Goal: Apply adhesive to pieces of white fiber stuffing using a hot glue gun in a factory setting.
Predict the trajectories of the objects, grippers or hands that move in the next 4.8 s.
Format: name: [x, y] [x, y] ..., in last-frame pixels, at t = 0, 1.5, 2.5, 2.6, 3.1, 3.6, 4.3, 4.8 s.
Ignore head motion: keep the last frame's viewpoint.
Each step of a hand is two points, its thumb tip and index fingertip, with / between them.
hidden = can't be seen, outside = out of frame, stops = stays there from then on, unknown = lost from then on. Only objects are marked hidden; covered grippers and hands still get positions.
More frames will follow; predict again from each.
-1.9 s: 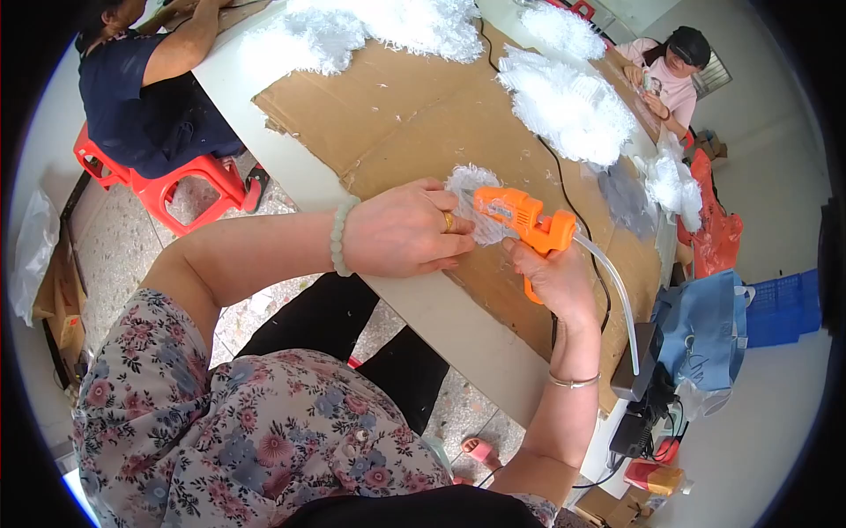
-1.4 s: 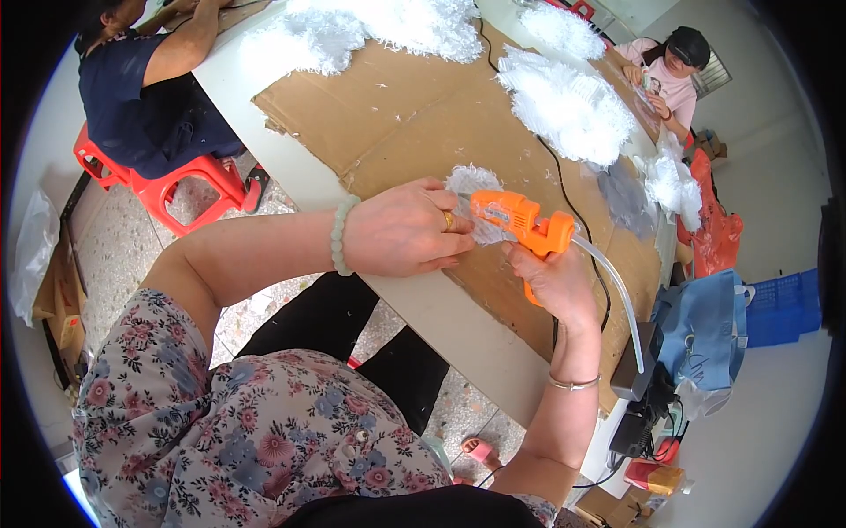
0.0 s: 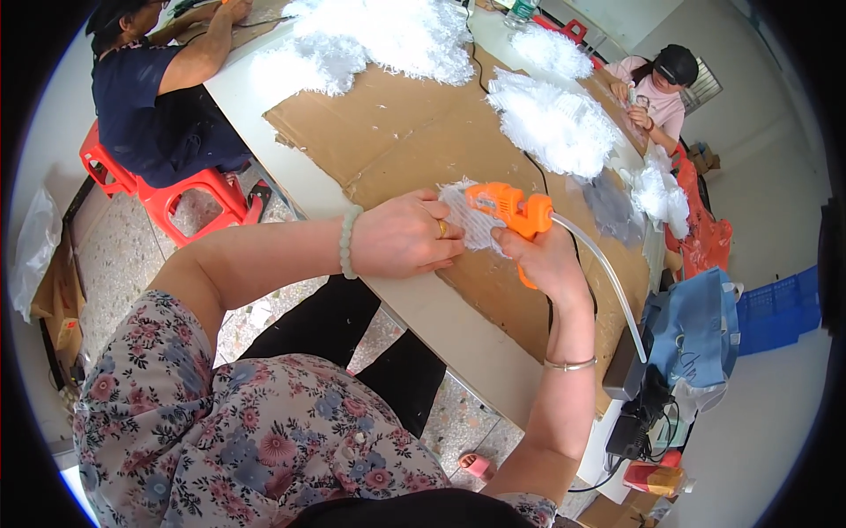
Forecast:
orange hot glue gun: [517, 211] [534, 219] [555, 266] [548, 267] [545, 269] [542, 268] [536, 271] [544, 270]
left hand: [444, 263]/[451, 248] [437, 262]/[453, 247] [439, 263]/[455, 247] [440, 264]/[456, 247] [442, 260]/[459, 246] [450, 244]/[472, 236] [448, 229]/[480, 218] [450, 230]/[485, 216]
right hand: [497, 234]/[504, 225] [507, 243]/[516, 230] [537, 289]/[546, 281] [530, 293]/[540, 284] [527, 296]/[537, 283] [525, 295]/[534, 282] stops

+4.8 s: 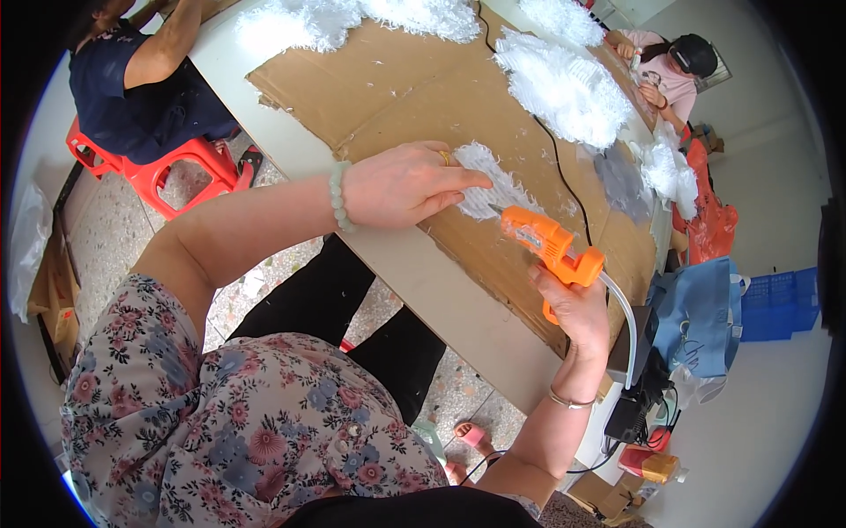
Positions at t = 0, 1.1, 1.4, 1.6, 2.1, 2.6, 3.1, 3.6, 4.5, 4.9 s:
orange hot glue gun: [553, 243] [542, 244] [553, 242] [552, 242] [533, 240] [524, 229] [515, 216] [515, 204] [516, 206] [536, 215]
left hand: [453, 196]/[492, 183] [452, 196]/[488, 181] [453, 194]/[486, 179] [452, 193]/[485, 178] [461, 189]/[486, 177] [463, 168]/[487, 156] [429, 149]/[469, 128] [433, 153]/[471, 130] [431, 152]/[454, 135] [436, 162]/[435, 158]
right hand: [531, 274]/[537, 259] [525, 272]/[532, 260] [535, 269]/[542, 261] [535, 267]/[542, 260] [516, 268]/[522, 258] [508, 256]/[516, 247] [499, 242]/[508, 231] [500, 227]/[510, 222] [503, 232]/[510, 223] [520, 243]/[527, 234]

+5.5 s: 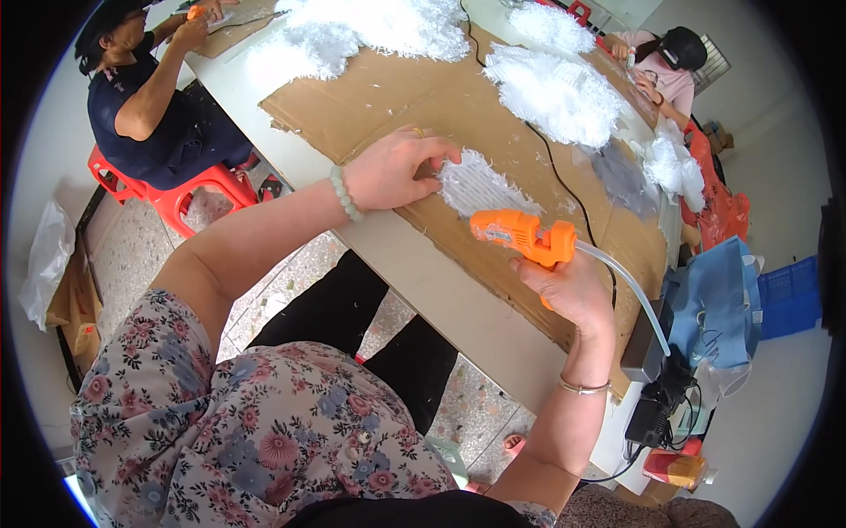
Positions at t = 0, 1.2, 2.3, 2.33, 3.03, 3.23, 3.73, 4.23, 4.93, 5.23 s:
orange hot glue gun: [526, 236] [561, 228] [555, 219] [553, 219] [539, 217] [536, 213] [523, 207] [506, 189] [530, 194] [518, 195]
left hand: [429, 182]/[445, 167] [467, 191]/[476, 183] [465, 188]/[480, 165] [465, 188]/[480, 164] [485, 152]/[482, 157] [487, 147]/[484, 157] [450, 122]/[448, 123] [423, 138]/[434, 135] [425, 145]/[431, 143] [424, 145]/[429, 143]
right hand: [517, 269]/[524, 251] [550, 259]/[555, 245] [539, 247]/[546, 233] [540, 248]/[547, 234] [525, 242]/[531, 229] [522, 241]/[528, 229] [513, 233]/[517, 223] [495, 214]/[502, 209] [510, 219]/[516, 210] [504, 223]/[512, 215]

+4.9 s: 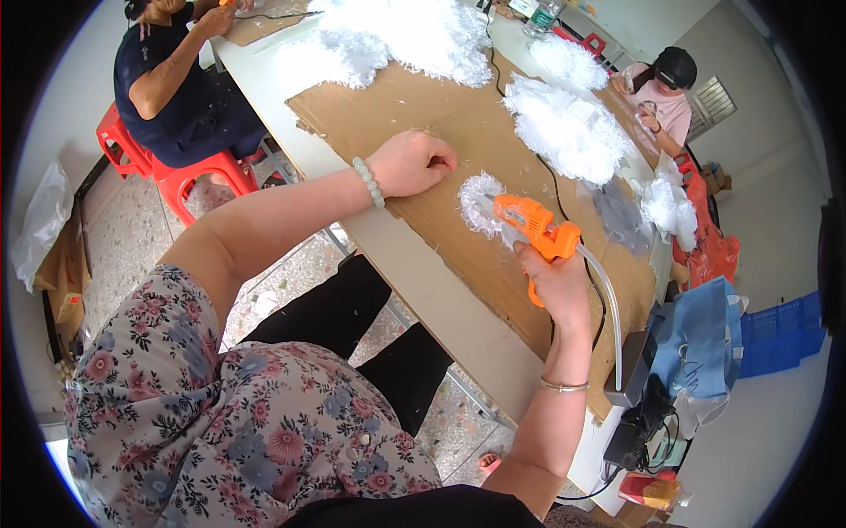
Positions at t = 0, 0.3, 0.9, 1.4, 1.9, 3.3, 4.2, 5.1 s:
orange hot glue gun: [537, 226] [525, 225] [592, 240] [602, 273] [580, 283] [575, 292] [560, 286] [562, 288]
small white fiber piece: [492, 210] [492, 210] [501, 219] [509, 228] [516, 232] [515, 234] [513, 233] [509, 231]
left hand: [443, 168]/[449, 166] [442, 167]/[447, 166] [485, 171]/[491, 168] [525, 203]/[511, 199] [515, 233]/[503, 223] [518, 231]/[493, 221] [520, 225]/[499, 218] [520, 220]/[498, 218]
right hand: [517, 247]/[523, 239] [510, 250]/[518, 244] [570, 257]/[575, 252] [581, 297]/[587, 291] [560, 302]/[566, 294] [555, 311]/[559, 308] [540, 308]/[546, 302] [543, 308]/[547, 298]

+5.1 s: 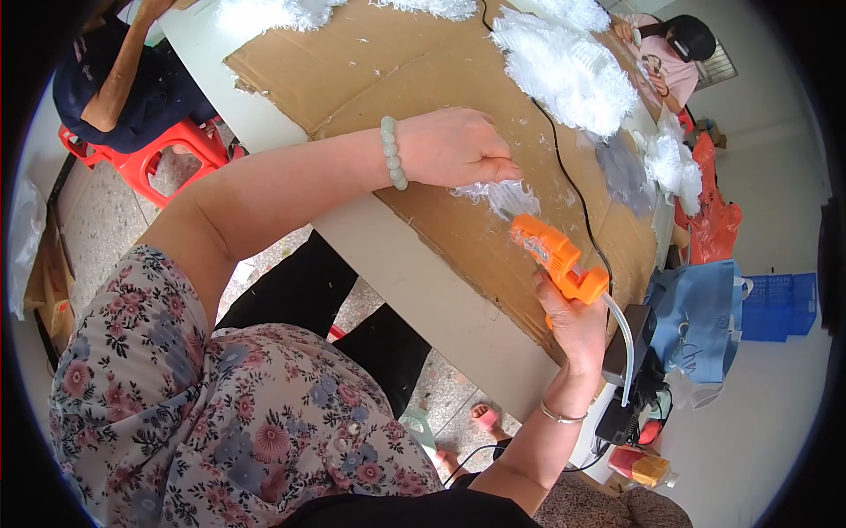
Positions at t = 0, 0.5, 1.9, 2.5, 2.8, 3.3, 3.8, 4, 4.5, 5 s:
orange hot glue gun: [560, 257] [550, 245] [577, 258] [564, 257] [584, 264] [561, 252] [561, 252] [561, 253] [562, 253] [561, 267]
left hand: [514, 179]/[487, 174] [515, 174]/[483, 171] [488, 211]/[498, 199] [491, 181]/[493, 180] [500, 184]/[503, 183] [491, 217]/[502, 214] [503, 204]/[509, 203] [496, 215]/[508, 215] [502, 196]/[500, 196] [492, 195]/[487, 195]
right hand: [538, 281]/[542, 268] [530, 269]/[537, 262] [552, 279]/[558, 271] [546, 281]/[551, 269] [558, 285]/[563, 278] [543, 276]/[547, 265] [544, 275]/[548, 264] [543, 276]/[547, 265] [543, 276]/[546, 267] [544, 292]/[548, 277]

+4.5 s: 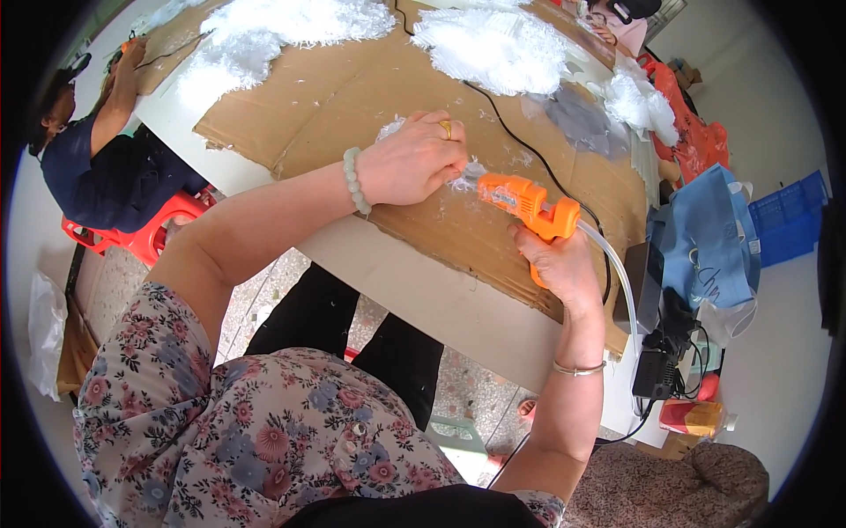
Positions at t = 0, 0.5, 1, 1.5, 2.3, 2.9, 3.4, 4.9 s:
orange hot glue gun: [530, 206] [532, 219] [555, 213] [579, 208] [604, 198] [600, 194] stops
small white fiber piece: [452, 162] [453, 164] [454, 165] [429, 151] [443, 157] [431, 147] [411, 140] [450, 158]
left hand: [453, 169]/[449, 170] [444, 172]/[439, 173] [439, 166]/[460, 149] [454, 186]/[462, 177] [452, 161]/[462, 159] [465, 163]/[459, 160] [465, 162]/[458, 157] [430, 153]/[448, 157]
right hand: [518, 233]/[520, 224] [522, 247]/[523, 233] [534, 242]/[539, 228] [558, 235]/[562, 224] [575, 217]/[581, 206] [574, 213]/[580, 204] [568, 213]/[574, 207] [569, 207]/[577, 201]

